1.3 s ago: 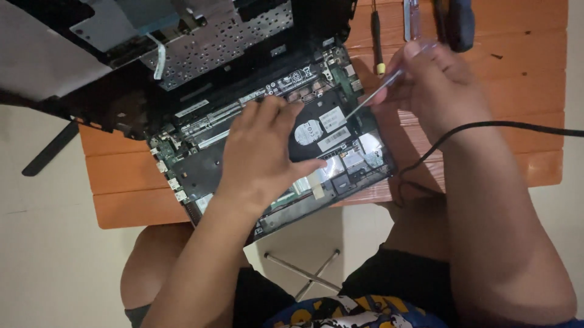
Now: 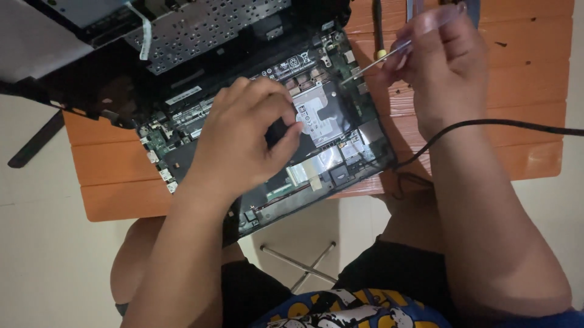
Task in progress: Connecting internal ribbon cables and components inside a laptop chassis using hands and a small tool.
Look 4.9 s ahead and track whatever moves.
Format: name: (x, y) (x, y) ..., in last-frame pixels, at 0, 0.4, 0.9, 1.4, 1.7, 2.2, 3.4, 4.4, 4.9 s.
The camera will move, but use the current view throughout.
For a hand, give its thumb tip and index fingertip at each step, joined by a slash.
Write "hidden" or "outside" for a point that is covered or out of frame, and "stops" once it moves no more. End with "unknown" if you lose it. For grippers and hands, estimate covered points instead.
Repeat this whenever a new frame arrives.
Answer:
screwdriver with translucent purple handle: (400, 48) (384, 58) (348, 72) (342, 76) (333, 81) (334, 71) (324, 79) (332, 75) (336, 74)
left hand: (300, 127)/(289, 123) (277, 140)/(268, 106) (277, 141)/(263, 112) stops
right hand: (426, 19)/(404, 37) (405, 29)/(386, 43) (358, 54)/(356, 56) (348, 63)/(349, 67) (338, 79)/(362, 46) (346, 63)/(355, 39) (335, 77)/(331, 52) (320, 103)/(308, 92) (351, 72)/(342, 73)

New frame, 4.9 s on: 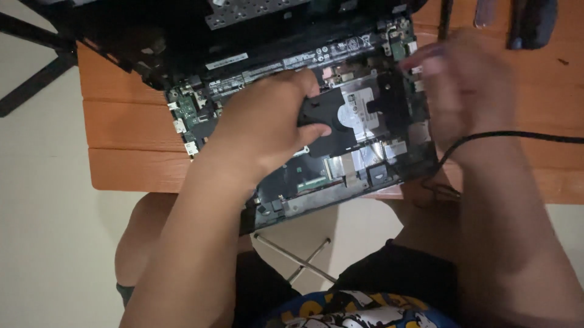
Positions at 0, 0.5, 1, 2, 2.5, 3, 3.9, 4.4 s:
screwdriver with translucent purple handle: (401, 67) (408, 63) (403, 70) (393, 74) (390, 78) (400, 72) (401, 72) (397, 74)
right hand: (425, 68)/(405, 67) (444, 51)/(453, 12) (432, 59)/(439, 16) (409, 70)/(424, 52) (402, 72)/(415, 53) (420, 52)/(435, 47) (411, 58)/(423, 54) (408, 61)/(428, 54)

